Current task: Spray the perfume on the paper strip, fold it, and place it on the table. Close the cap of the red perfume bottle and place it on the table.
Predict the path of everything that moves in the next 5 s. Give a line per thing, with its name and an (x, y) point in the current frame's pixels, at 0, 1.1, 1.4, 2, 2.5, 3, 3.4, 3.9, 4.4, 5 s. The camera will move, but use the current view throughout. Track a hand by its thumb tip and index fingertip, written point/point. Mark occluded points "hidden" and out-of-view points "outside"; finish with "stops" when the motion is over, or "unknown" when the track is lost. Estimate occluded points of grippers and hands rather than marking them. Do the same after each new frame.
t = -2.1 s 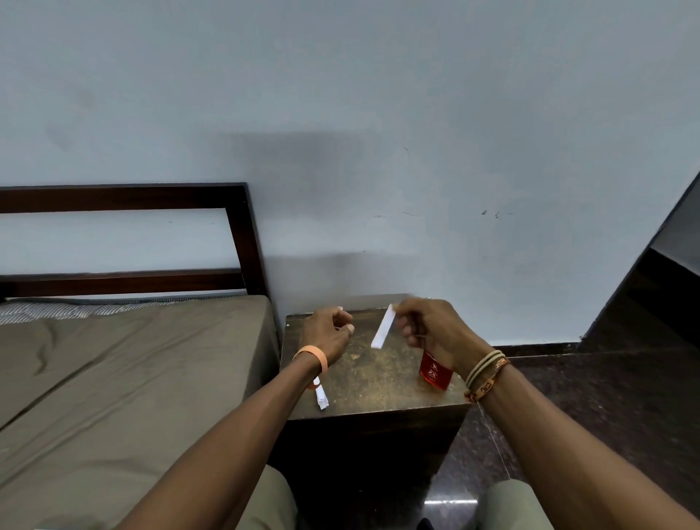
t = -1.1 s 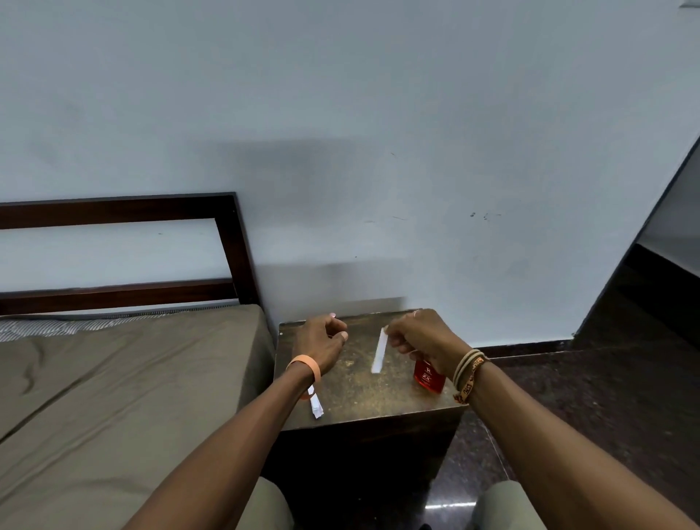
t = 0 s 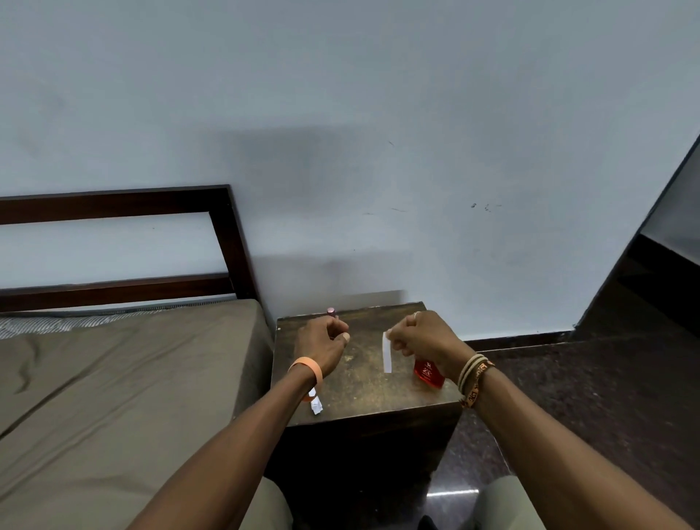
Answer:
white paper strip: (387, 353) (401, 316) (397, 328) (398, 337) stops
left hand: (347, 336)/(349, 331) (383, 324)/(383, 321) (389, 330)/(391, 326) (393, 334)/(394, 331) (393, 332)/(395, 328) (391, 332)/(394, 327) (359, 323)/(355, 317) (287, 362)/(286, 355) (299, 357)/(292, 349) (315, 348)/(317, 335)
right hand: (388, 331)/(388, 339) (402, 303)/(405, 310) (398, 317)/(402, 321) (395, 327)/(397, 327) (395, 327)/(397, 326) (398, 324)/(399, 324) (391, 285)/(392, 289) (328, 363)/(328, 362) (328, 354)/(329, 348) (319, 348)/(316, 341)

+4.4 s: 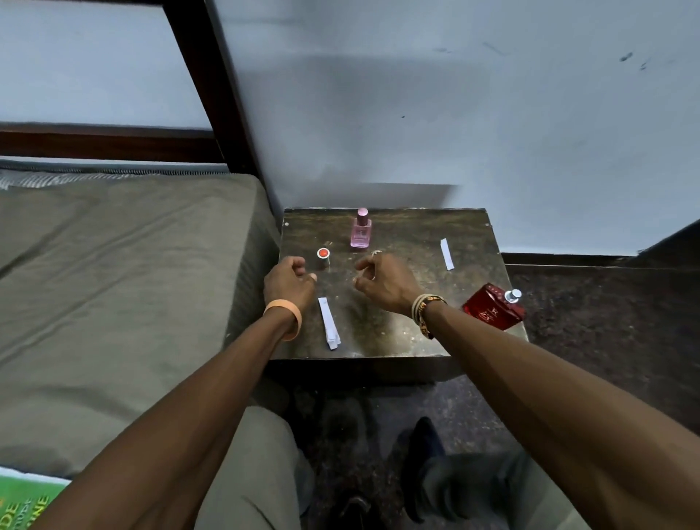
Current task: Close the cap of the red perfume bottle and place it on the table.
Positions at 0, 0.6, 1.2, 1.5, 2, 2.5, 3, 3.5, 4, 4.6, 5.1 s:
red perfume bottle: (493, 308) (493, 308) (493, 308) (493, 308) (494, 314) (490, 316) (487, 323) (489, 327) (491, 331) hidden hidden
silver cap with red top: (324, 257) (342, 258) (538, 267) (530, 289) (516, 286) (508, 288) (500, 289) (501, 289) hidden hidden (502, 293)
left hand: (314, 275)/(305, 262) (337, 265)/(341, 247) (532, 281)/(543, 262) (524, 303)/(538, 286) (514, 319)/(525, 295) (531, 321)/(525, 288) (527, 312)/(510, 298) (516, 312)/(498, 293) (533, 318)/(513, 295) (538, 321)/(514, 292) (521, 314)/(498, 302)
right hand: (356, 279)/(356, 267) (343, 265)/(338, 254) (541, 281)/(536, 262) (538, 303)/(527, 282) (528, 301)/(513, 285) (511, 296)/(508, 287) (503, 292)/(510, 278) (492, 289)/(510, 276) (494, 280)/(508, 277) (499, 283)/(517, 285) (495, 284)/(514, 286)

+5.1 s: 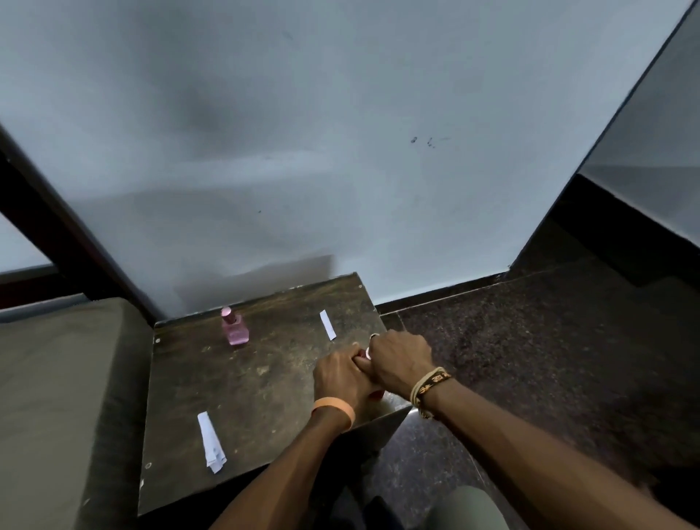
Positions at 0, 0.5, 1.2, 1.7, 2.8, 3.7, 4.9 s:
left hand: (384, 371)/(365, 365) (394, 378)/(372, 354) (388, 374)/(369, 347) (382, 372)/(370, 350) (391, 380)/(369, 353) (373, 372)/(367, 351) (338, 391)/(351, 358)
right hand: (353, 350)/(376, 345) (348, 353)/(374, 346) (354, 341)/(377, 357) (353, 352)/(372, 349) (351, 350)/(380, 357) (352, 351)/(362, 348) (362, 380)/(367, 351)

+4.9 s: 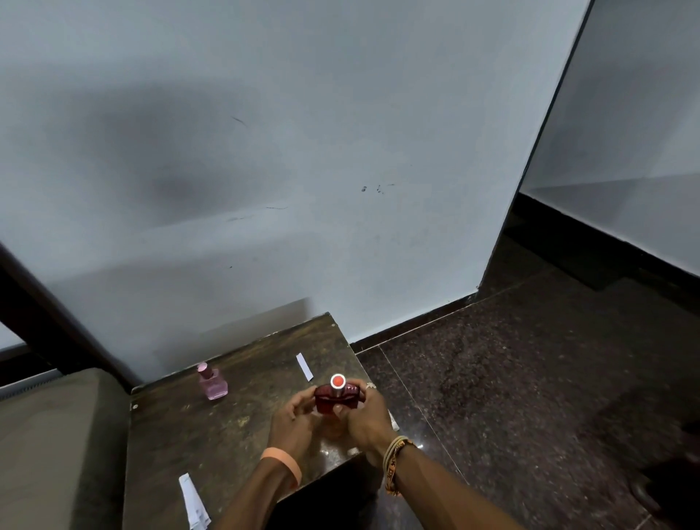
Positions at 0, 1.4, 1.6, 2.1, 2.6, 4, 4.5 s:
red perfume bottle: (338, 399) (298, 335) (294, 337) (296, 339) stops
silver cap with red top: (338, 384) (299, 313) (293, 316) stops
left hand: (315, 429)/(324, 395) (283, 351)/(282, 329) (281, 352)/(278, 330) (282, 354)/(278, 333) (283, 356)/(277, 335) (273, 348)/(264, 324) (161, 444)/(167, 420)
right hand: (338, 415)/(339, 386) (298, 336)/(298, 322) (294, 336)/(294, 322) (298, 339)/(300, 323) (294, 340)/(296, 324) (303, 324)/(319, 301) (228, 407)/(232, 386)

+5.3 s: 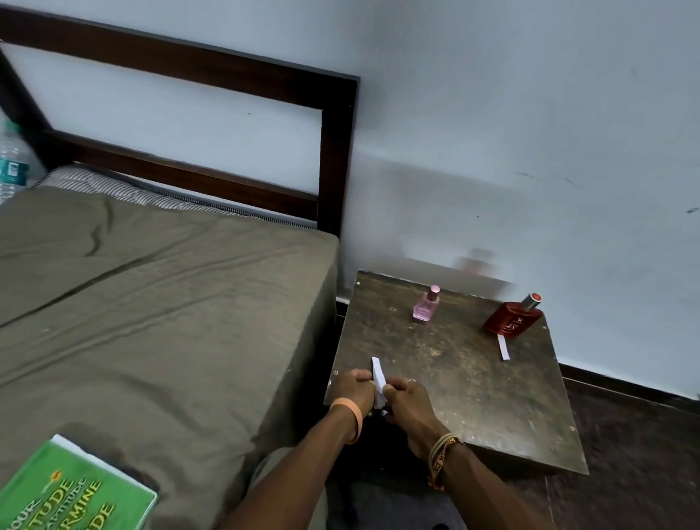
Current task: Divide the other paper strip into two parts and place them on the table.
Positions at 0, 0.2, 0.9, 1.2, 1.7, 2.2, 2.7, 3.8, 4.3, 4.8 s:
stack of white paper strips: (378, 380) (378, 384) (490, 409) (549, 450) (582, 453) (573, 428) (570, 425) hidden (427, 411) (393, 387)
white paper strip: hidden hidden hidden hidden hidden hidden hidden hidden (471, 405) (454, 400)
left hand: (378, 389)/(378, 380) (380, 384)/(377, 387) (459, 399)/(465, 388) (522, 389)/(524, 383) (536, 389)/(540, 381) (521, 380)/(521, 373) (514, 385)/(519, 384) (458, 400)/(468, 397) (391, 370)/(398, 375) (379, 356)/(386, 358)
right hand: (387, 394)/(372, 391) (384, 392)/(373, 386) (469, 379)/(466, 384) (503, 397)/(502, 398) (524, 409)/(528, 414) (523, 396)/(522, 399) (508, 396)/(509, 407) (482, 397)/(478, 412) (467, 396)/(461, 389) (457, 395)/(455, 391)

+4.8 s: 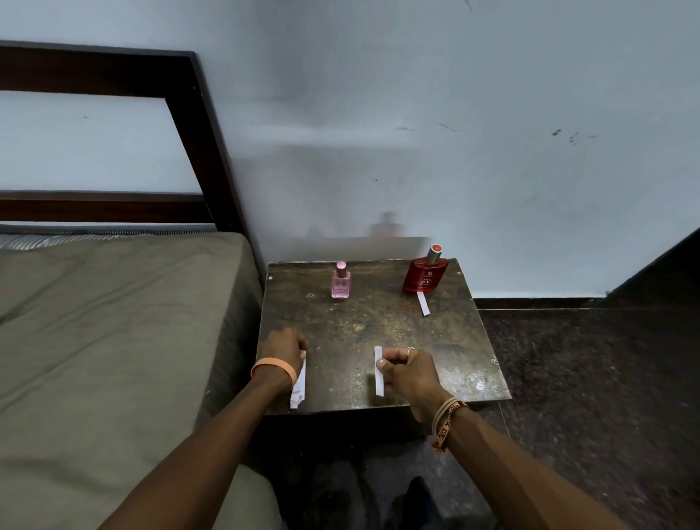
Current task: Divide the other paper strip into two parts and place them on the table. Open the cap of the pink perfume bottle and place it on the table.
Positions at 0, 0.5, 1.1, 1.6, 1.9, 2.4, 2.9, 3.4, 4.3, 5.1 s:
pink perfume bottle: (340, 282) (340, 282) (340, 282) (340, 282) (340, 282) (340, 282) (341, 282) (391, 303) (456, 369) (457, 365)
left hand: (298, 349)/(307, 349) (375, 350)/(373, 350) (387, 350)/(389, 347) (387, 353)/(386, 349) (385, 351)/(382, 343) (344, 298)/(343, 290) (329, 292)/(334, 273) (377, 308)/(385, 293) (450, 375)/(451, 356) (457, 364)/(464, 348)
right hand: (380, 364)/(378, 362) (376, 364)/(378, 355) (390, 380)/(394, 370) (382, 373)/(390, 373) (382, 371)/(391, 375) (381, 338)/(389, 335) (346, 296)/(347, 269) (396, 308)/(393, 297) (452, 374)/(449, 358) (458, 369)/(455, 367)

